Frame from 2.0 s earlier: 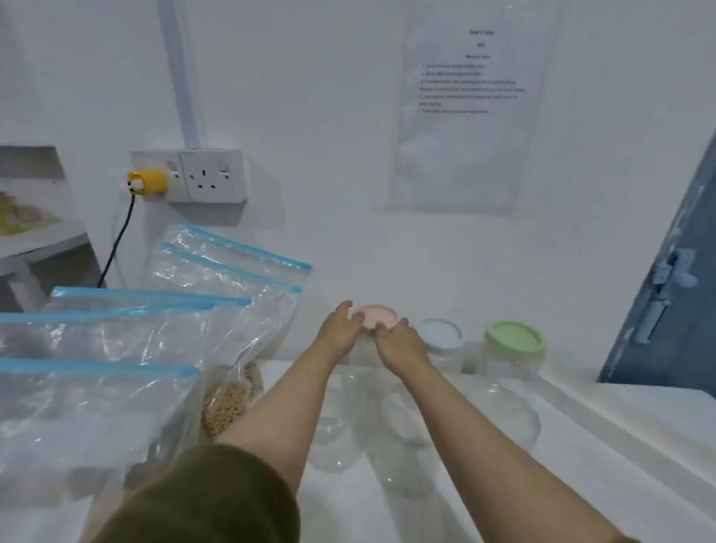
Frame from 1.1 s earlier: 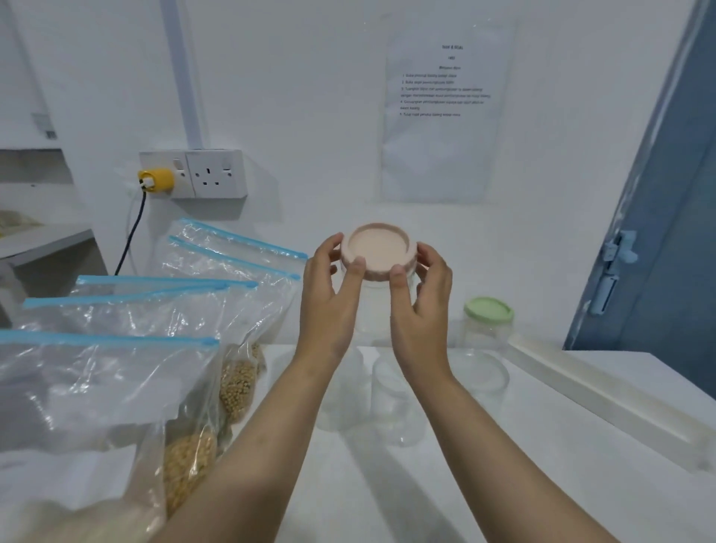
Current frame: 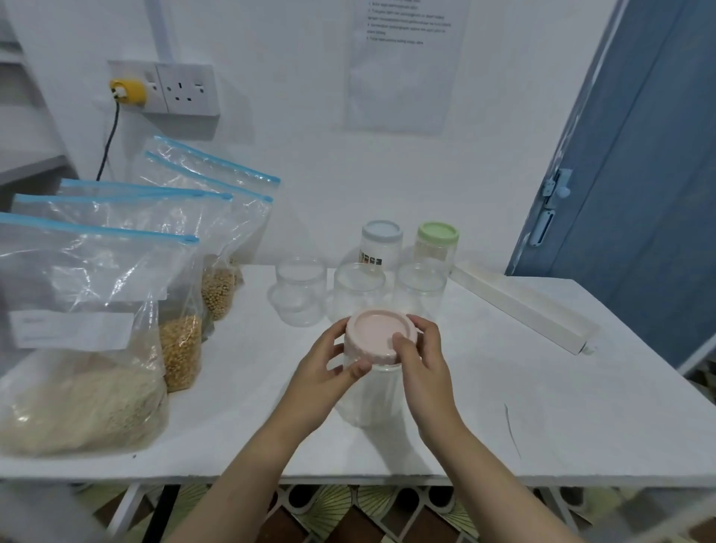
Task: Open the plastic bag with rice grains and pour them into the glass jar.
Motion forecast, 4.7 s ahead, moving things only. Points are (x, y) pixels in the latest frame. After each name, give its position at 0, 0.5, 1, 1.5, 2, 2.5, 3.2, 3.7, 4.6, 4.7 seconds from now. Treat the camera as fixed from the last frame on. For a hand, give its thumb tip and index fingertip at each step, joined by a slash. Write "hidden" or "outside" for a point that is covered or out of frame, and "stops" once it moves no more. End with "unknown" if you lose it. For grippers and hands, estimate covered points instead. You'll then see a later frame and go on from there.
clear glass jar: (373, 386) (373, 389) (373, 391) (375, 390) (375, 391) (374, 392) (387, 391) (455, 391) (491, 370) (495, 370)
pink jar lid: (379, 335) (381, 334) (380, 335) (383, 334) (383, 336) (384, 336) (396, 334) (453, 336) (521, 386) (522, 388)
left hand: (372, 360)/(359, 319) (372, 360)/(357, 315) (371, 360)/(358, 314) (374, 360)/(359, 315) (372, 362)/(360, 317) (374, 363)/(357, 309) (384, 365)/(363, 305) (452, 362)/(427, 315) (491, 358)/(458, 320) (498, 359)/(458, 319)
right hand: (395, 334)/(400, 316) (402, 342)/(403, 320) (405, 345)/(405, 320) (402, 352)/(410, 322) (413, 345)/(411, 325) (395, 343)/(401, 311) (398, 355)/(407, 312) (481, 350)/(475, 314) (522, 394)/(539, 366) (520, 403)/(540, 366)

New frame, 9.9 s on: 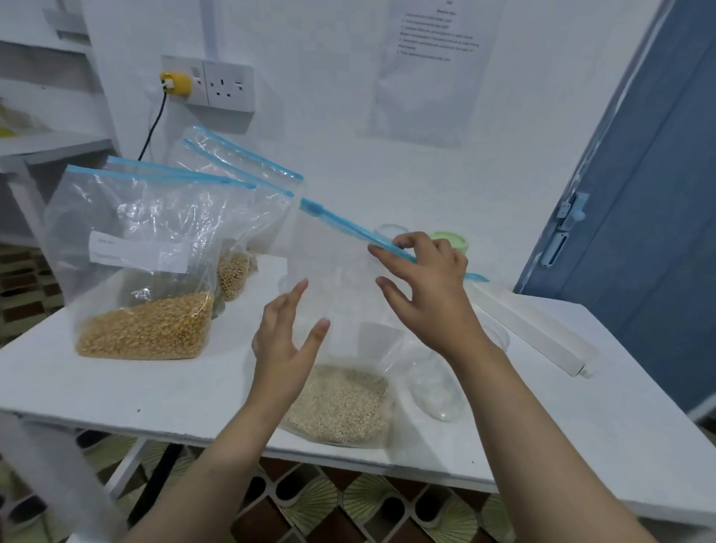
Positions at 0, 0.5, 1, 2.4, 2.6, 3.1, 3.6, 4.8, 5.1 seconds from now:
zip bag of rice grains: (358, 330) (324, 286) (290, 290) (284, 310) (285, 309) (315, 266) (364, 205) (416, 203) (420, 203)
left hand: (328, 314)/(308, 277) (298, 249)/(276, 206) (289, 266)/(285, 215) (206, 282)/(185, 258) (223, 290)/(196, 260) (282, 236)/(228, 191) (323, 156)/(267, 92) (394, 120)/(347, 46) (405, 116)/(359, 43)
right hand: (381, 275)/(374, 249) (360, 237)/(353, 202) (329, 251)/(338, 215) (345, 276)/(374, 230) (343, 279)/(372, 228) (396, 226)/(421, 167) (463, 184)/(503, 128) (506, 220)/(564, 172) (511, 223)/(571, 178)

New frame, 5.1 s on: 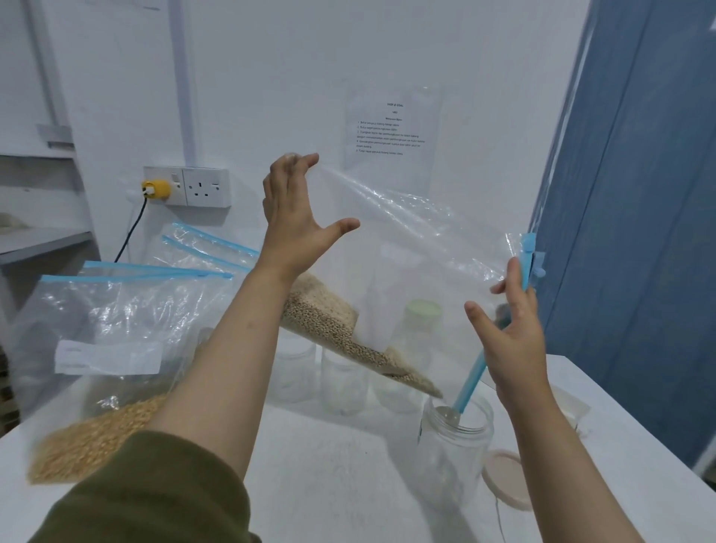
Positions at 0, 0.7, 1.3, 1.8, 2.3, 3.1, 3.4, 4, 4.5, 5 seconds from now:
zip bag of rice grains: (386, 289) (387, 286) (394, 284) (396, 288) (393, 291) (396, 291) stops
left hand: (362, 217)/(317, 160) (366, 209)/(323, 150) (378, 204)/(337, 140) (382, 206)/(343, 142) (381, 208)/(342, 146) (386, 207)/(347, 147) (388, 206)/(350, 146) (390, 208)/(353, 149) stops
right hand: (472, 300)/(516, 256) (470, 303)/(519, 260) (472, 304)/(526, 262) (473, 311)/(526, 269) (472, 314)/(525, 273) (474, 316)/(525, 276) (474, 317)/(526, 278) stops

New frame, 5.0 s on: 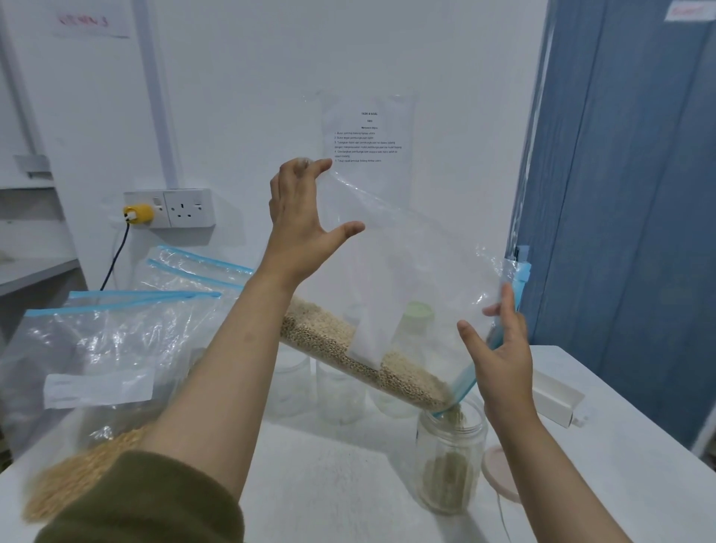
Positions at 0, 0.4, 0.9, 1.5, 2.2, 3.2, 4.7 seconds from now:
left hand: (366, 220)/(329, 165) (368, 217)/(332, 161) (369, 218)/(337, 160) (373, 218)/(342, 161) (374, 217)/(345, 163) stops

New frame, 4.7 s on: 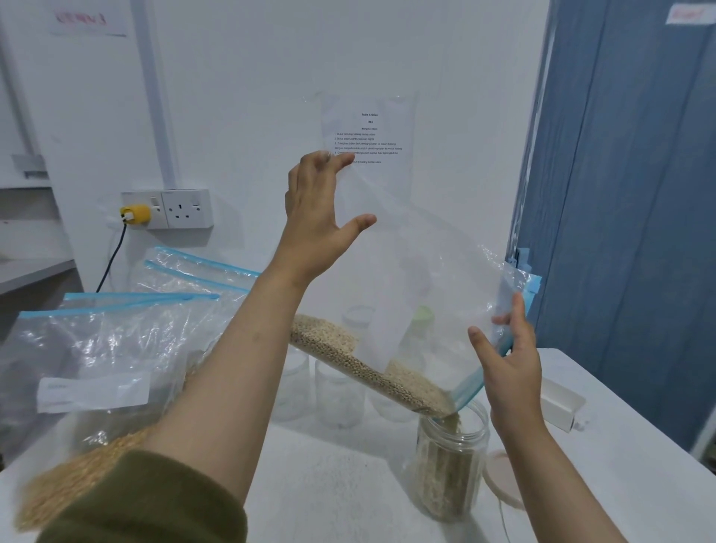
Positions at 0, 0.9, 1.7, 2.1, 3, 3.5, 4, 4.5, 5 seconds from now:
left hand: (374, 213)/(350, 159) (373, 214)/(351, 159) (376, 209)/(351, 155) (376, 210)/(352, 156) (376, 206)/(352, 154) (375, 213)/(351, 162) (382, 214)/(358, 162) (388, 219)/(368, 167) (395, 220)/(373, 168)
right hand: (474, 325)/(518, 289) (476, 329)/(518, 293) (477, 324)/(518, 288) (478, 325)/(518, 289) (481, 319)/(523, 284) (481, 327)/(524, 290) (481, 335)/(516, 298) (477, 330)/(477, 305) (436, 277)/(425, 242)

